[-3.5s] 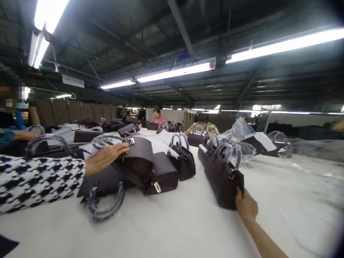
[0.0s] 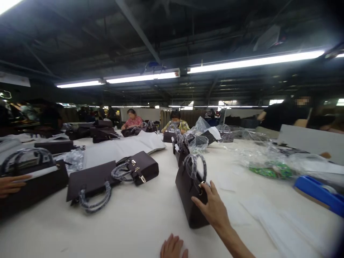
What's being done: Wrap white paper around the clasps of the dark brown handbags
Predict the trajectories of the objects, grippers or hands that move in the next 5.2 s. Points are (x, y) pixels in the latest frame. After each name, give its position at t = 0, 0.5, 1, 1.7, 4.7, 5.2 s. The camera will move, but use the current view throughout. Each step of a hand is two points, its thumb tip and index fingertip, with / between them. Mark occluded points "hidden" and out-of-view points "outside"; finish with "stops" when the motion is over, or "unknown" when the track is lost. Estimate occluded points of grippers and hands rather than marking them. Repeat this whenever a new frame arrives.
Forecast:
dark brown handbag: (192, 195) (192, 195) (186, 197) outside (193, 211) (197, 200)
dark brown handbag: (35, 188) (35, 188) (35, 188) (35, 188) hidden (170, 192)
white paper strip: (42, 172) (42, 172) (42, 172) (42, 172) hidden (167, 188)
right hand: (196, 198)/(201, 186) (211, 204)/(211, 192) (197, 219)/(192, 211) outside/(238, 251) unknown

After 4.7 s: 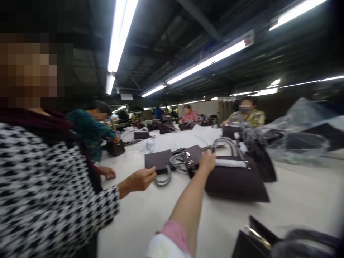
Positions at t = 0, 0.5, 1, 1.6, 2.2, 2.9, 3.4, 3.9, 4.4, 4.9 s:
dark brown handbag: (269, 245) (279, 233) (289, 221) (267, 182) (265, 177) stops
dark brown handbag: hidden (219, 199) (183, 232) (182, 233) outside outside outside outside outside outside
white paper strip: hidden (219, 193) (179, 247) (177, 245) outside outside outside outside outside outside

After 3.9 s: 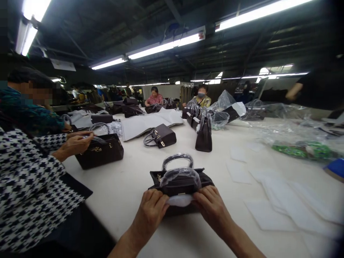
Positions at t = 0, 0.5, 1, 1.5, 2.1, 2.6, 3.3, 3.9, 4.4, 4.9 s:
dark brown handbag: (180, 191) (182, 190) (179, 188) (179, 186) (178, 186) (181, 179) (181, 175) (184, 180) (183, 182) (185, 178)
white paper strip: (180, 200) (183, 195) (180, 195) (185, 193) (185, 193) (188, 175) (191, 169) (192, 180) stops
left hand: (166, 201)/(170, 199) (167, 199)/(170, 193) (171, 201)/(171, 192) (180, 200)/(185, 194) (181, 197)/(182, 191) (185, 181)/(187, 172) (187, 175)/(191, 169) (191, 187)/(196, 184) (192, 183)/(191, 179) (191, 184)/(191, 182)
right hand: (197, 200)/(193, 197) (206, 201)/(208, 189) (200, 194)/(202, 191) (197, 195)/(197, 191) (193, 194)/(195, 191) (198, 179)/(203, 164) (196, 174)/(199, 164) (199, 181)/(201, 174) (198, 181)/(200, 174) (199, 185)/(198, 176)

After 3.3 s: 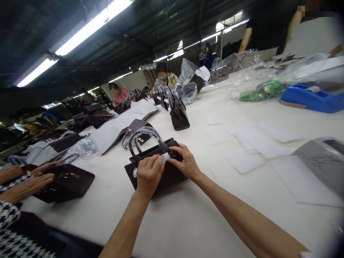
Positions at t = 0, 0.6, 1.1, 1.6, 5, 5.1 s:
dark brown handbag: (156, 168) (158, 173) (159, 175) (160, 170) (164, 169) (165, 169)
white paper strip: (164, 158) (168, 168) (166, 170) (168, 170) (170, 163) (171, 163)
left hand: (162, 164)/(164, 158) (168, 175)/(171, 171) (168, 171)/(167, 167) (168, 171)/(167, 171) (170, 165)/(168, 162) (171, 165)/(169, 163)
right hand: (171, 160)/(171, 149) (175, 166)/(175, 158) (175, 166)/(175, 158) (175, 169)/(172, 161) (283, 193)/(284, 199) (250, 186)/(250, 190)

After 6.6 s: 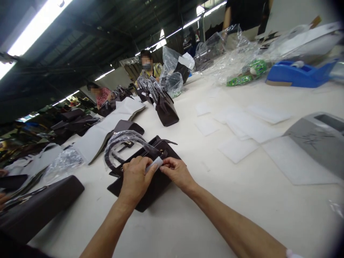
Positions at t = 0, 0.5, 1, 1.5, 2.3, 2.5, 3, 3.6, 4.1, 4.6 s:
white paper strip: (154, 166) (157, 163) (156, 165) (156, 167) (157, 171) (155, 173) (148, 184) (148, 179) (152, 176) (152, 176)
left hand: (156, 164)/(152, 167) (157, 163)/(155, 167) (157, 163)/(155, 169) (156, 165)/(154, 161) (158, 168)/(157, 169) (151, 171)/(155, 169) (137, 209)/(132, 199) (136, 196)/(136, 195) (137, 191)/(140, 191) (143, 192)/(139, 196)
right hand: (161, 169)/(160, 166) (162, 167)/(161, 166) (160, 166)/(160, 170) (161, 169)/(161, 169) (164, 170)/(163, 176) (161, 168)/(163, 174) (147, 194)/(147, 193) (139, 192)/(145, 188) (146, 189)/(148, 186) (147, 189)/(150, 186)

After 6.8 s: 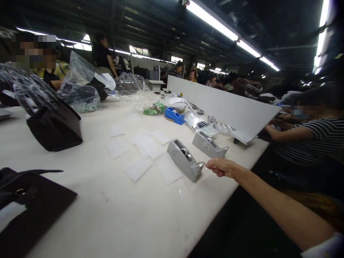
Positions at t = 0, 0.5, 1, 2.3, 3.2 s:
right hand: (206, 167)/(211, 166) (204, 169)/(209, 170) (152, 207)/(160, 209) outside outside

